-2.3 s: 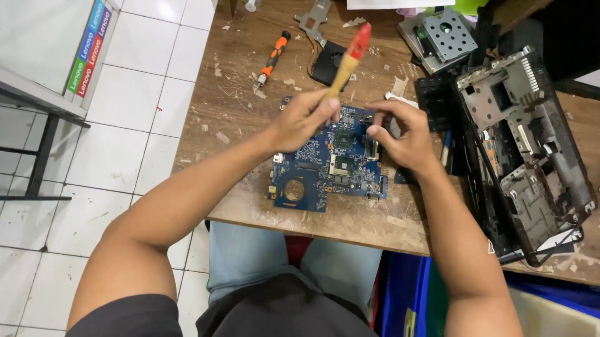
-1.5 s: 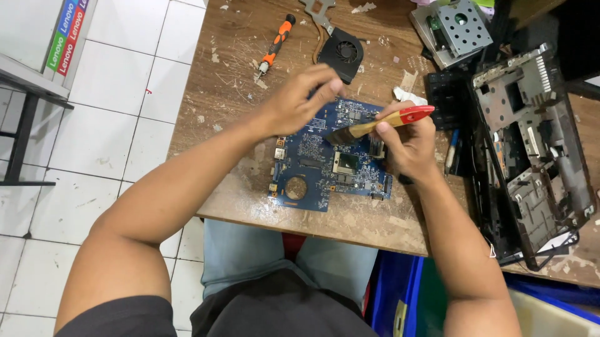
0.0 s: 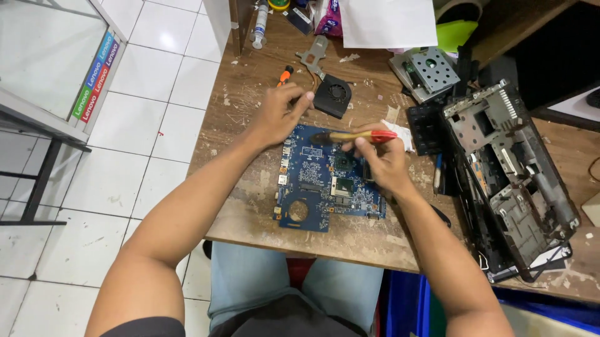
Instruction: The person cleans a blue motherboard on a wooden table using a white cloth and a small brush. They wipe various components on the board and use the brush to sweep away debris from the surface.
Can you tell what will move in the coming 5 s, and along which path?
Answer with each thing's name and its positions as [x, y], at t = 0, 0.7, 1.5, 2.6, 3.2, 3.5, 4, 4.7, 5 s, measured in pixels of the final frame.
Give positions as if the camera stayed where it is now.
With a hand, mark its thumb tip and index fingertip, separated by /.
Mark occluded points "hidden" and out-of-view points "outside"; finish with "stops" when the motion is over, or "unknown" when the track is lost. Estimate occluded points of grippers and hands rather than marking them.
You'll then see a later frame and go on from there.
small wooden brush with red handle tip: [352, 138] [394, 140] [388, 136] [398, 128] [387, 128] [383, 128] [383, 130] [388, 135] [394, 136]
left hand: [312, 97]/[308, 111] [313, 126]/[318, 120] [314, 128]/[319, 121] [308, 139]/[309, 122] [313, 130]/[313, 124] [325, 149]/[319, 128] [330, 144]/[332, 136] [317, 151]/[344, 160] [316, 151]/[341, 160]
right hand: [355, 138]/[351, 131] [395, 125]/[391, 132] [387, 128]/[386, 130] [398, 123]/[398, 125] [389, 129]/[391, 125] [387, 130]/[388, 125] [386, 128]/[386, 124] [392, 131]/[390, 130] [400, 128]/[395, 130]

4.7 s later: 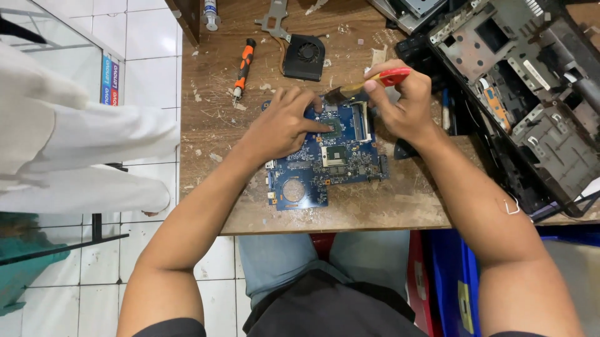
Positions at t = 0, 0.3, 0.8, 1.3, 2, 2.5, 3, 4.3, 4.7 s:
small wooden brush with red handle tip: [366, 86] [373, 86] [364, 82] [333, 89] [296, 65] [299, 76] [303, 82] [310, 82] [310, 81]
white cloth: [369, 77] [369, 77] [369, 77] [370, 79] [370, 81] [367, 108] [360, 117] [343, 120] [342, 121]
left hand: [301, 124]/[331, 125] [299, 123]/[329, 126] [300, 109]/[308, 115] [316, 107]/[319, 101] [286, 86]/[291, 73] [292, 91]/[297, 75] [299, 97]/[301, 75] [320, 112]/[322, 105] [319, 112]/[320, 106]
right hand: [368, 80]/[368, 79] [376, 75]/[374, 78] [372, 74]/[371, 72] [349, 100]/[350, 81] [371, 85]/[366, 79] [349, 111]/[346, 109] [344, 121]/[340, 122] [334, 128]/[331, 115] [333, 130]/[333, 119]

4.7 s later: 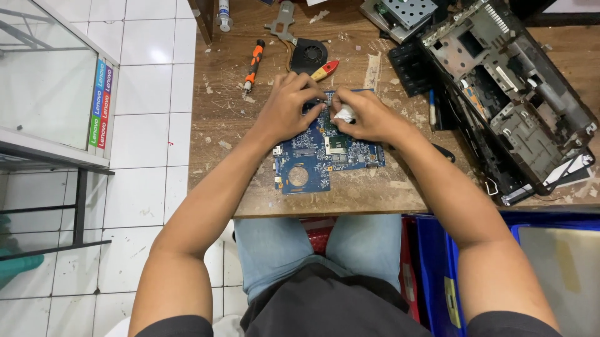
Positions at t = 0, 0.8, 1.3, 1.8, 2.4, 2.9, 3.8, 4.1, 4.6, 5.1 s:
small wooden brush with red handle tip: [316, 77] [309, 76] [347, 86] [374, 95] [374, 94] [377, 84] [363, 87] [363, 91] [398, 66] [373, 79]
white cloth: [344, 113] [374, 76] [362, 81] stops
left hand: [323, 106]/[324, 100] [305, 88]/[299, 78] [331, 104]/[333, 84] [326, 111]/[332, 106] [330, 111]/[328, 115] [330, 114]/[329, 116] [322, 112]/[328, 108] [324, 115]/[327, 113] [322, 122]/[331, 119] [312, 100]/[309, 100]
right hand: [334, 123]/[335, 112] [358, 82]/[367, 72] [344, 105]/[339, 76] [364, 91]/[364, 99] [361, 89]/[361, 94] [369, 77]/[371, 87] [354, 85]/[353, 88] [353, 89]/[358, 98] [387, 58]/[388, 67] [367, 79]/[364, 77]

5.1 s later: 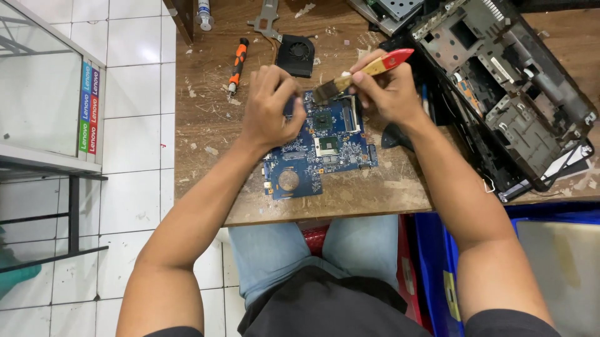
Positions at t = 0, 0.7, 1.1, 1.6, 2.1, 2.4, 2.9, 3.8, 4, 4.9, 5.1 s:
small wooden brush with red handle tip: [362, 75] [313, 51] [313, 53] [317, 56] [336, 84] [382, 73] [373, 71] [357, 78] [362, 68] [375, 75] [367, 79]
left hand: [300, 99]/[296, 100] [298, 79]/[296, 78] [298, 80]/[297, 78] [301, 82]/[298, 78] [314, 100]/[315, 98] [317, 107]/[320, 106] [313, 100]/[314, 104] stops
right hand: [355, 75]/[353, 74] [351, 122]/[344, 118] [348, 120]/[344, 120] [342, 125]/[341, 123] [339, 99]/[334, 78] [375, 71]/[371, 75] [366, 62]/[365, 68] [345, 85]/[347, 84] [356, 71]/[358, 64] [366, 71]/[366, 76] [357, 81]/[360, 87]

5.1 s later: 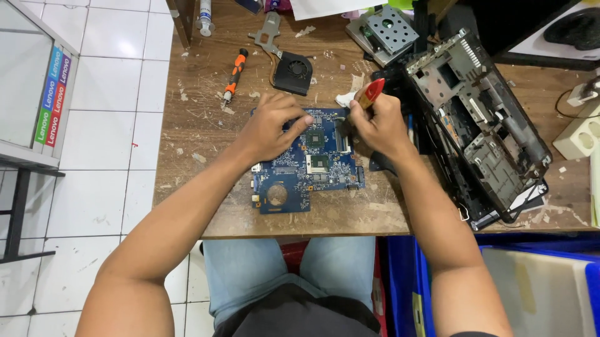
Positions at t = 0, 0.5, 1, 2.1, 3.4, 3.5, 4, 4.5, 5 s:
small wooden brush with red handle tip: [361, 104] [373, 101] [358, 106] [334, 103] [256, 53] [262, 54] [269, 53] [285, 64] [295, 76]
white cloth: [347, 99] [347, 99] [347, 99] hidden [363, 105] [365, 105] [353, 116] [338, 132] [331, 136]
left hand: [312, 117]/[307, 123] [312, 118]/[307, 123] [313, 120]/[307, 124] [308, 114]/[310, 105] [276, 84]/[277, 70] [275, 87]/[277, 69] [271, 86]/[278, 76] [283, 99]/[285, 91] [292, 103]/[290, 101]
right hand: [352, 105]/[354, 111] [361, 97]/[363, 102] [346, 106]/[352, 113] [363, 99]/[343, 84] [367, 100]/[353, 100] [368, 101]/[353, 101] [334, 120]/[336, 115] [323, 136]/[320, 133] [320, 141]/[313, 135]

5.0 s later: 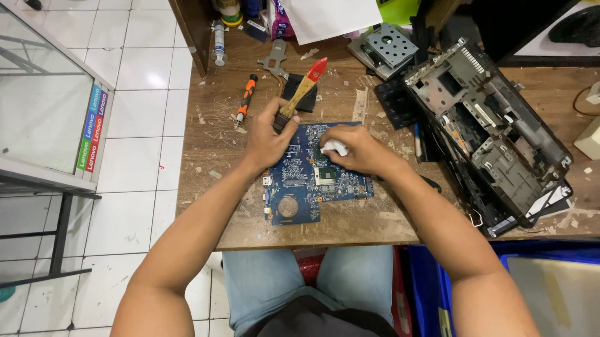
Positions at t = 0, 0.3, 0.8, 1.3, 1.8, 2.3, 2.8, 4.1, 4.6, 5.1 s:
small wooden brush with red handle tip: [299, 95] [301, 95] [301, 95] [301, 94] [304, 96] [306, 98] [319, 111] [357, 129] [362, 111] [363, 130]
white cloth: [335, 147] [331, 148] [332, 149] [331, 148] [333, 149] [359, 122] [357, 112] [346, 101] stops
left hand: [298, 119]/[296, 117] [299, 120]/[298, 116] [301, 119]/[299, 115] [301, 119]/[301, 115] [300, 119]/[300, 115] [303, 121]/[302, 116] [312, 142]/[307, 126] [311, 158]/[318, 163] [308, 166]/[322, 174] [308, 162]/[320, 167]
right hand: [326, 153]/[320, 148] [324, 153]/[317, 146] [324, 152]/[318, 144] [324, 152]/[318, 144] [324, 153]/[317, 147] [343, 126]/[345, 117] [349, 115]/[352, 82] [359, 109]/[354, 115] [366, 98]/[364, 103] [364, 110]/[360, 118]

